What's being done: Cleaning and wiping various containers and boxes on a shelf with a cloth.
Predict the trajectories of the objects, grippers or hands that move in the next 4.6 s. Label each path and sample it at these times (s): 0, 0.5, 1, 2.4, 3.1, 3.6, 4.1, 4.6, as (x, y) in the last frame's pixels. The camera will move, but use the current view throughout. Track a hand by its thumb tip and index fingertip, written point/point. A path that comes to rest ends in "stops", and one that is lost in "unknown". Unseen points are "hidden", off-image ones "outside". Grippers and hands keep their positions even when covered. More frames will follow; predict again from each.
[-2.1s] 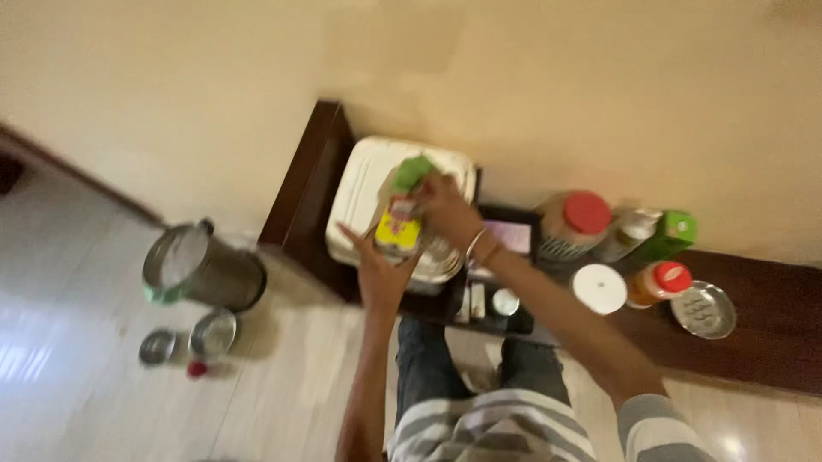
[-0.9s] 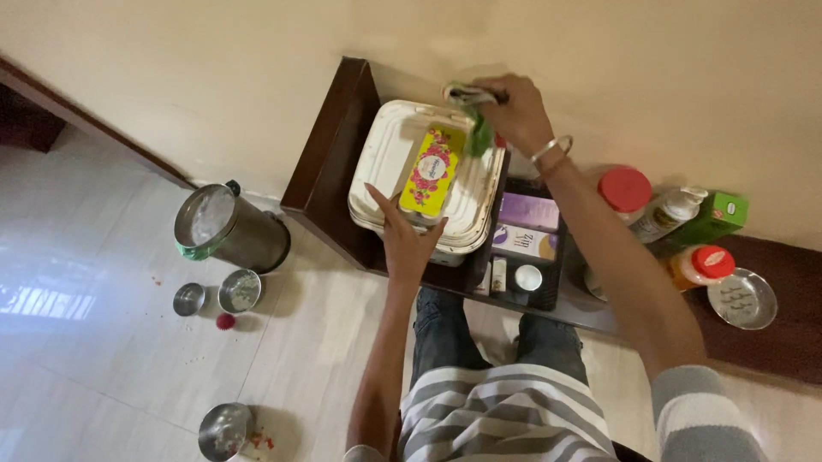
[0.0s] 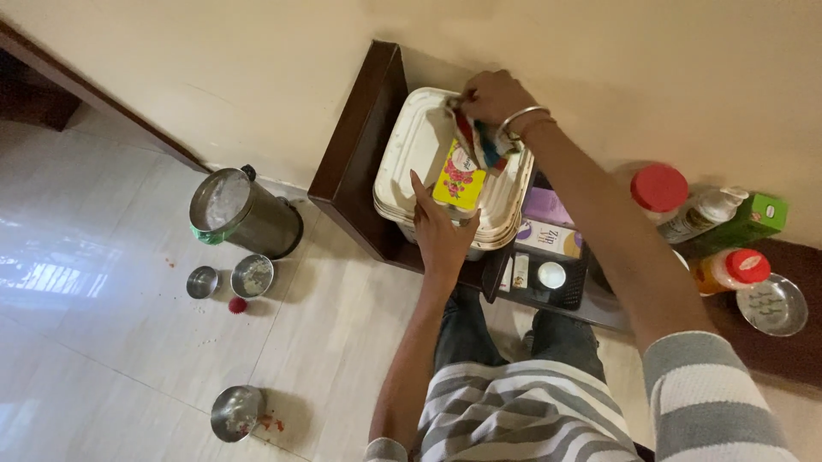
green and multicolour striped cloth: (475, 135) (494, 131) (501, 126) (466, 186) (508, 184) (491, 159) (542, 203) (532, 183)
clear box with yellow floral label: (465, 164) (462, 162) (463, 160) (464, 136) (465, 143) (469, 143) (474, 151) (438, 144)
left hand: (478, 211)/(410, 172) (475, 212)/(409, 172) (478, 212)/(412, 173) (476, 146)/(440, 119) (468, 145)/(425, 91) (454, 148)/(422, 103) (470, 156)/(494, 152) (455, 159)/(420, 107)
right hand: (459, 113)/(466, 100) (486, 108)/(480, 100) (476, 108)/(480, 105) (451, 223)/(452, 208) (494, 218)/(484, 200) (496, 191)/(484, 169) (549, 208)/(543, 182) (543, 181)/(544, 159)

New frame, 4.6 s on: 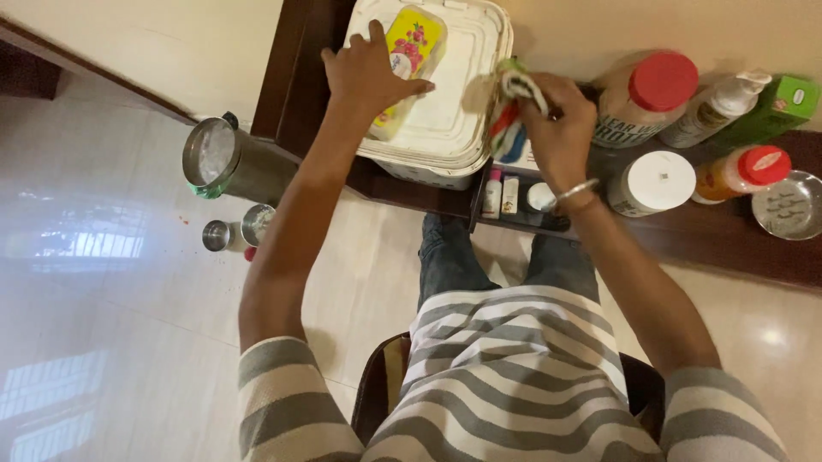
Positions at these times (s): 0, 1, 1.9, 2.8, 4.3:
green and multicolour striped cloth: (511, 105) (427, 29) (409, 73) (409, 73) (611, 200)
clear box with yellow floral label: (403, 67) (401, 60) (394, 50) (396, 62) (447, 69)
left hand: (425, 84)/(376, 21) (377, 108)/(365, 69) (382, 102)/(365, 64) (382, 116)/(371, 58) (444, 143)/(404, 65)
right hand: (524, 101)/(524, 73) (435, 53)/(436, 25) (420, 96)/(414, 74) (422, 93)/(420, 61) (622, 208)/(631, 182)

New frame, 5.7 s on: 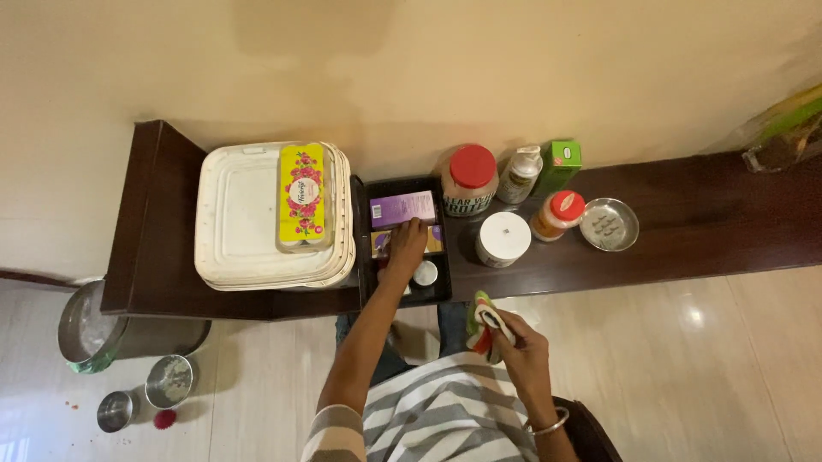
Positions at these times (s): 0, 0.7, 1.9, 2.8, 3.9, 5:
green and multicolour striped cloth: (484, 323) (478, 336) (438, 285) (441, 287) stops
white and purple Zip Vit carton: (407, 241) (407, 241) (407, 241) (407, 241) (410, 241) (419, 229)
left hand: (414, 242)/(420, 225) (405, 247)/(408, 236) (387, 244)/(384, 234) (394, 257)/(394, 229) (415, 252)/(427, 229) (416, 248)/(404, 208)
right hand: (494, 331)/(492, 311) (487, 343)/(486, 324) (445, 302)/(445, 280) (440, 305)/(445, 281) stops

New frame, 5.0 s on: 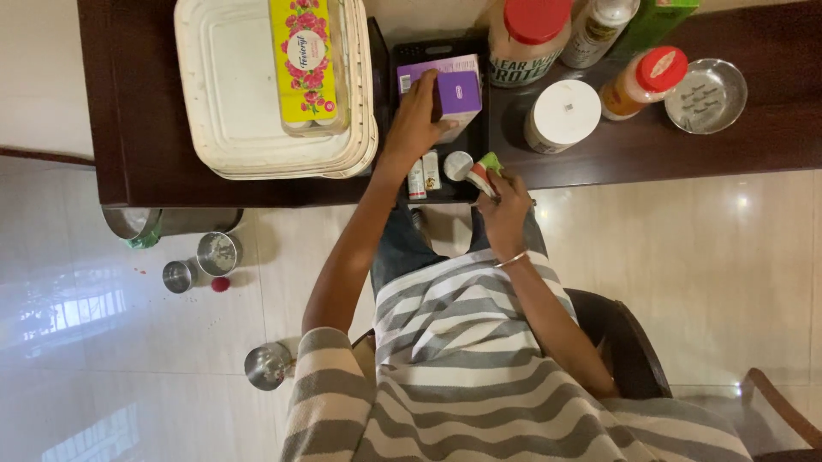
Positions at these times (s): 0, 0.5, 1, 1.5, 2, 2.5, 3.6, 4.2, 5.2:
green and multicolour striped cloth: (484, 173) (507, 170) (467, 127) (448, 116) (477, 163) (459, 192) (399, 197) (444, 193) (457, 211)
white and purple Zip Vit carton: (452, 104) (440, 87) (412, 90) (404, 99) (407, 126) (396, 139) (374, 158) (373, 168) (379, 164)
left hand: (450, 124)/(436, 70) (450, 83)/(405, 58) (416, 93)/(374, 83) (420, 108)/(376, 95) (387, 130)/(354, 82) (382, 149)/(382, 128) (336, 160)/(359, 134) (321, 174)/(345, 134) (350, 182)/(369, 157)
right hand: (481, 194)/(490, 168) (506, 180)/(521, 157) (461, 167)/(461, 136) (445, 153)/(445, 125) (488, 149)/(477, 121) (427, 210)/(454, 157) (415, 231)/(391, 210) (443, 191)/(441, 168) (436, 224)/(454, 180)

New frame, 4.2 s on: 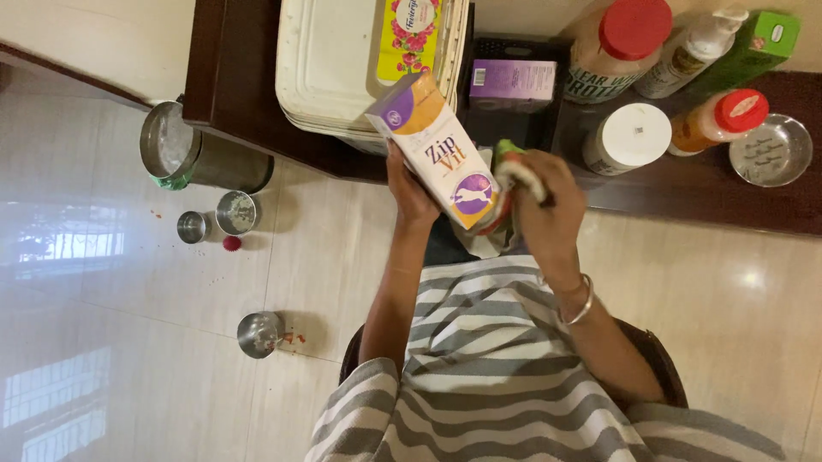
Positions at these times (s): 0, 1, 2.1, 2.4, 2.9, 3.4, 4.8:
green and multicolour striped cloth: (511, 184) (516, 204) (450, 113) (462, 187) (432, 113) (473, 180) (493, 84)
white and purple Zip Vit carton: (437, 151) (446, 148) (451, 178) (427, 155) (447, 170) (427, 132) (471, 108)
left hand: (389, 145)/(418, 115) (412, 160)/(431, 142) (411, 161)/(439, 141) (388, 154)/(430, 128) (403, 142)/(429, 119) (391, 127)/(406, 102) (416, 86)/(461, 59)
right hand: (510, 182)/(514, 159) (495, 212)/(518, 176) (458, 112)/(454, 82) (465, 212)/(456, 192) (426, 144)/(445, 97) (468, 215)/(479, 189) (504, 143)/(499, 98)

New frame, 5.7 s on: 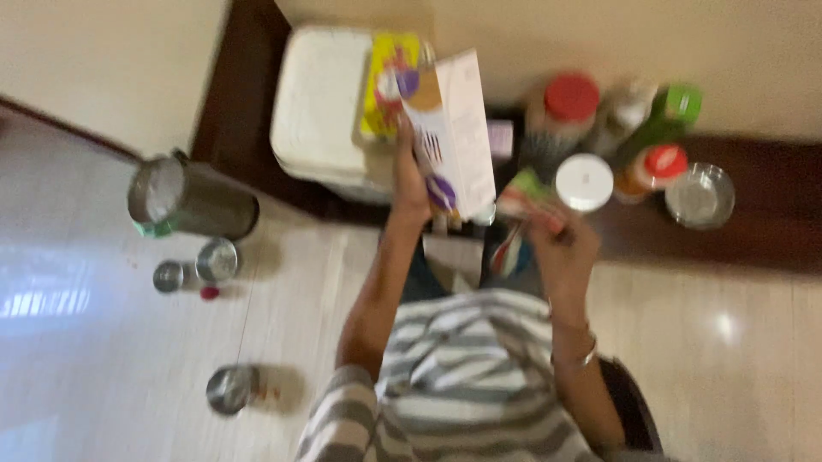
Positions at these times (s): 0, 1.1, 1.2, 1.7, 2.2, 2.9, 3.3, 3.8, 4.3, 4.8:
green and multicolour striped cloth: (524, 214) (505, 235) (506, 238) (511, 228) (552, 244) (547, 247) (542, 248) (542, 247) (535, 250) (511, 179)
white and purple Zip Vit carton: (448, 136) (492, 180) (493, 183) (505, 168) (497, 159) (470, 177) (470, 176) (467, 181) (469, 185) (464, 178)
left hand: (400, 128)/(430, 114) (512, 191)/(461, 163) (509, 190)/(447, 154) (509, 174)/(479, 159) (494, 180)/(494, 141) (466, 186)/(477, 166) (468, 186)/(477, 167) (465, 188)/(474, 178) (470, 184)/(476, 175) (470, 211)/(464, 184)
right hand: (536, 219)/(543, 203) (480, 243)/(503, 214) (477, 244)/(508, 217) (496, 236)/(520, 211) (555, 245)/(570, 226) (551, 250)/(563, 229) (548, 251)/(560, 231) (545, 249)/(558, 231) (540, 253)/(549, 237) (504, 193)/(519, 169)

